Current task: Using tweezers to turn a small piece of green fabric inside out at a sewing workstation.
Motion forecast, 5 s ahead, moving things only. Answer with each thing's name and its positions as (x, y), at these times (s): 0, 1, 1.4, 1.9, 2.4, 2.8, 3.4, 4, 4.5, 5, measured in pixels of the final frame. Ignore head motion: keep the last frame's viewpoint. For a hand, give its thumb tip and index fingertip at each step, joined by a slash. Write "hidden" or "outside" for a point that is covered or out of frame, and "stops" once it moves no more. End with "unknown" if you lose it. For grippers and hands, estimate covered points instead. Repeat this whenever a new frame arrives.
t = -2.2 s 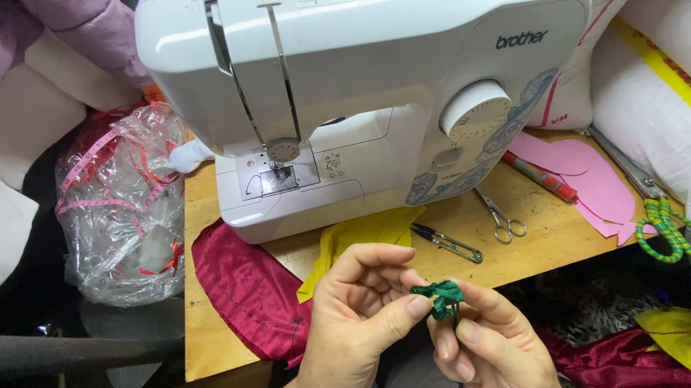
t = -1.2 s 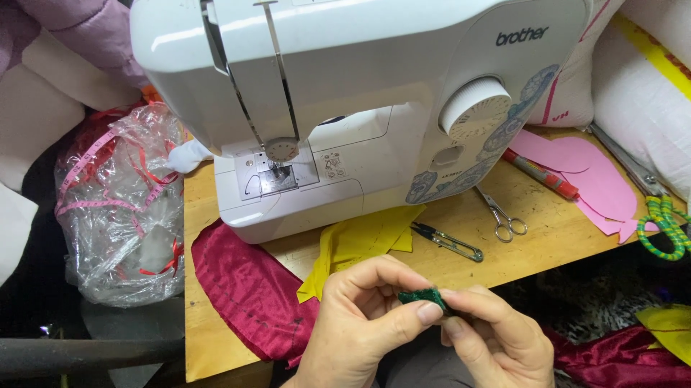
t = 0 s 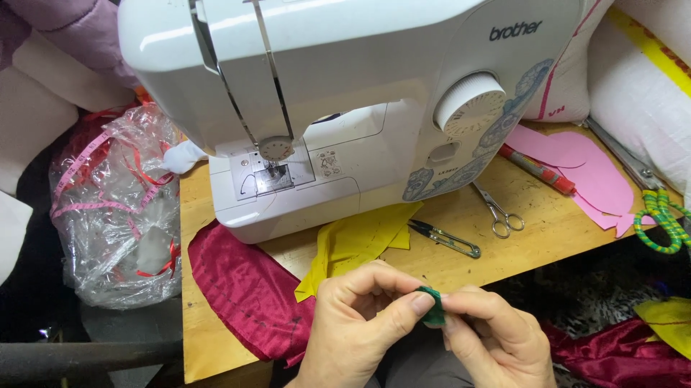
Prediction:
small green fabric piece: (432, 306) (427, 300) (434, 289) (431, 290) (429, 298) (431, 302) (418, 287) (427, 297) (436, 305) (433, 292)
black metal tweezers: hidden hidden hidden hidden hidden hidden (483, 312) (474, 305) (477, 307) (466, 313)
left hand: (427, 301)/(424, 293) (427, 297)/(418, 291) (432, 304)/(418, 283) (417, 289)/(411, 279) (401, 287)/(401, 265) (423, 297)/(419, 285) (406, 288)/(397, 279) (423, 310)/(417, 285) (424, 322)/(425, 296) (419, 306)/(422, 309)
right hand: (445, 321)/(437, 302) (443, 315)/(432, 284) (446, 305)/(436, 277) (450, 308)/(437, 278) (454, 315)/(440, 286) (451, 316)/(433, 288) (475, 311)/(444, 279) (445, 306)/(449, 292) (448, 311)/(458, 299) (449, 319)/(445, 291)

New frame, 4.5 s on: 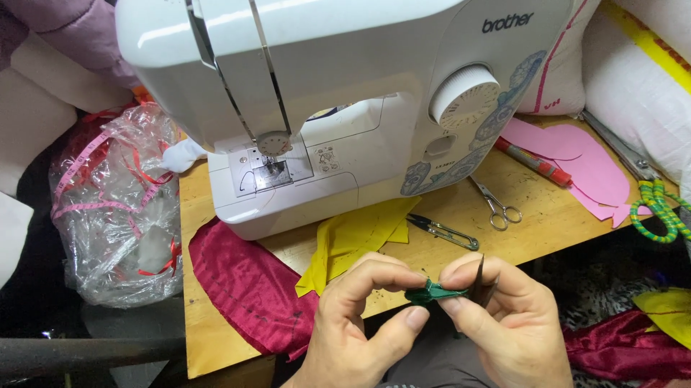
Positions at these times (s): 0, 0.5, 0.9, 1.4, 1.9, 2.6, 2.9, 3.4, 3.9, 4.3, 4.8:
small green fabric piece: (433, 293) (429, 281) (426, 299) (431, 305) (427, 305) (431, 307) (424, 296) (403, 283) (409, 295) (407, 291) (403, 293)
black metal tweezers: (474, 295) (463, 302) (458, 291) (457, 295) (453, 296) (459, 296) (458, 296) (457, 299) (432, 306) (433, 304) (426, 303)
left hand: (421, 309)/(421, 284) (416, 294)/(419, 296) (418, 294)/(413, 290) (428, 305)/(418, 300) (421, 306)/(412, 307) (427, 307)/(416, 306) (420, 295)/(409, 298) (400, 281)/(389, 246) (404, 294)/(389, 257) (398, 289)/(389, 258) (398, 285)/(371, 269)
right hand: (445, 300)/(455, 288) (446, 308)/(442, 280) (437, 293)/(435, 283) (438, 297)/(434, 289) (435, 300)/(435, 299) (440, 298)/(441, 301) (437, 295)/(438, 301) (460, 307)/(432, 278) (442, 318)/(413, 286) (440, 314)/(418, 293) (434, 317)/(409, 284)

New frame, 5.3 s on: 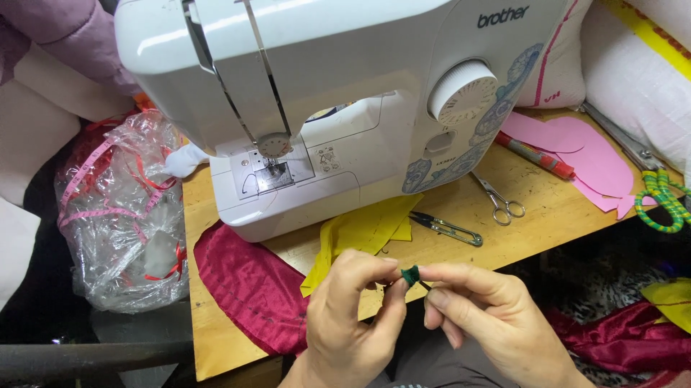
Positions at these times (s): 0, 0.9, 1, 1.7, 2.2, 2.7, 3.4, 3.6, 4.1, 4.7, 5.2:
small green fabric piece: (410, 276) (419, 281) (426, 276) (426, 276) (429, 275) (429, 273) (424, 271) (420, 269) (424, 266) (417, 269) (415, 278)
left hand: (399, 279)/(390, 265) (421, 295)/(421, 262) (405, 277)/(424, 265) (429, 282)/(414, 274) (417, 274)/(414, 277) (416, 278)/(418, 273) (408, 275)/(412, 273) (410, 278)/(410, 270) (416, 274)/(416, 268) (408, 269)/(405, 269) (404, 275)/(405, 275)
right hand: (436, 301)/(416, 275) (441, 295)/(432, 271) (444, 293)/(434, 267) (434, 299)/(441, 254) (434, 298)/(428, 266) (434, 296)/(425, 264) (436, 292)/(423, 250) (437, 295)/(423, 258) (435, 287)/(424, 267) (429, 291)/(415, 258) (431, 293)/(416, 257)

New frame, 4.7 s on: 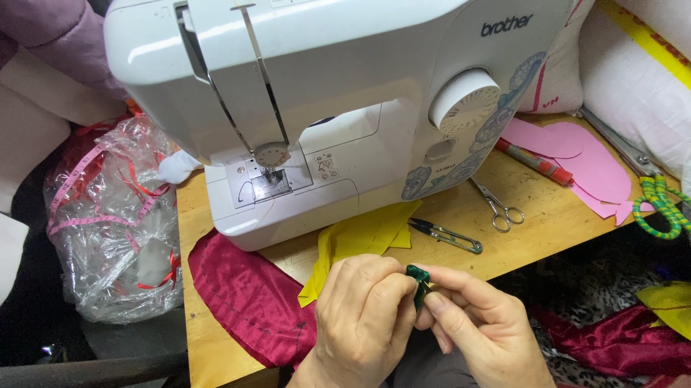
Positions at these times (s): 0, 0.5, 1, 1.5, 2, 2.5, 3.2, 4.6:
small green fabric piece: (419, 283) (417, 293) (427, 285) (428, 294) (417, 276) (418, 293) (418, 307) (444, 311)
black metal tweezers: hidden hidden hidden hidden (431, 290) (443, 298) (459, 309) (479, 308)
left hand: (411, 287)/(408, 285) (407, 294)/(408, 292) (425, 300)/(412, 289) (424, 285)/(417, 290) (414, 287)/(402, 267) (410, 283)/(417, 273) (423, 292)/(418, 286) (433, 321)/(421, 299)
right hand: (431, 304)/(416, 270) (433, 306)/(417, 269) (436, 304)/(425, 275) (436, 301)/(431, 282) (435, 299)/(427, 273) (434, 304)/(426, 285) (430, 299)/(425, 284) (459, 301)/(456, 295)

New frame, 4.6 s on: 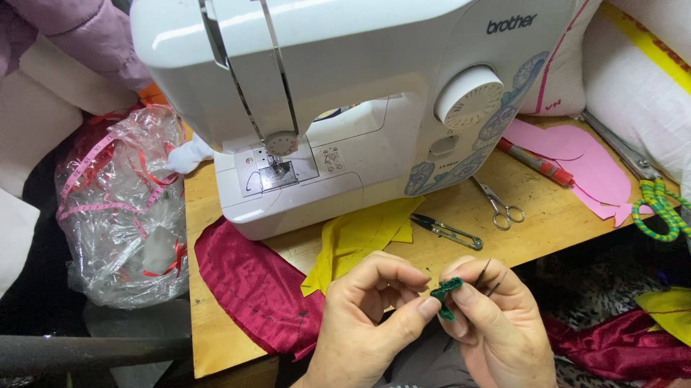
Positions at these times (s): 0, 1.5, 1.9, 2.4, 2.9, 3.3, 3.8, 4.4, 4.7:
small green fabric piece: (444, 295) (440, 308) (439, 297) (436, 299) (436, 301) (433, 299) (429, 310) (428, 320) (436, 308)
black metal tweezers: (478, 294) (466, 304) (468, 306) (467, 306) (462, 302) (463, 306) stops
left hand: (433, 303)/(422, 283) (419, 305)/(414, 301) (424, 301)/(411, 287) (425, 305)/(420, 295) (422, 292)/(415, 291) (418, 297)/(423, 277) (420, 297)/(414, 295) (418, 304)/(418, 283) (419, 308)/(420, 303)
right hand: (459, 288)/(456, 282) (443, 319)/(448, 308) (449, 307)/(429, 285) (445, 307)/(434, 300) (426, 307)/(427, 300) (439, 313)/(438, 302) (436, 312)/(433, 303) (428, 317)/(431, 312) (427, 314)/(432, 312)

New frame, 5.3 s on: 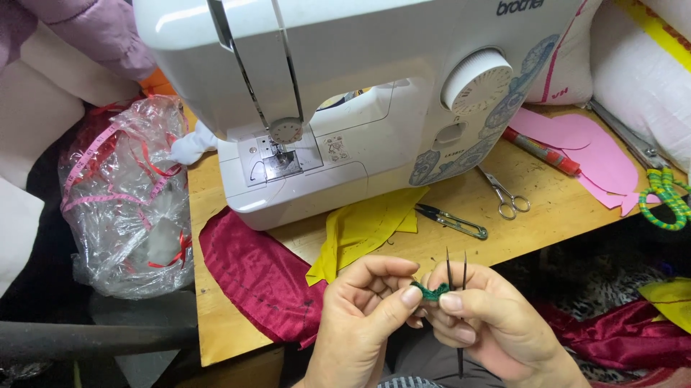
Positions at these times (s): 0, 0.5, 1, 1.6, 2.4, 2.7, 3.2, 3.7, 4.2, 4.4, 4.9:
small green fabric piece: (431, 292) (431, 291) (425, 285) (426, 283) (415, 285) (418, 283) (425, 293) (415, 290) (407, 290) (398, 287) (385, 274)
black metal tweezers: (458, 307) (473, 296) (461, 290) (469, 281) (463, 284) (464, 286) (472, 290) (463, 288) (454, 286) (447, 285) (442, 264)
left hand: (418, 292)/(413, 268) (426, 296)/(418, 287) (422, 283)/(401, 268) (413, 281)/(398, 270) (391, 275)/(389, 255) (416, 297)/(406, 281) (405, 303)/(398, 294) (408, 295)/(406, 270) (402, 297)/(397, 292) (394, 293)/(373, 271) (369, 283)/(350, 271)
right hand: (442, 303)/(434, 294) (445, 299)/(447, 296) (442, 287)/(431, 277) (445, 283)/(446, 274) (426, 279)/(424, 276) (429, 278)/(428, 273) (442, 290)/(437, 292) (424, 294)/(438, 278) (419, 292)/(425, 284) (412, 288)/(418, 279) (407, 272)/(419, 257)

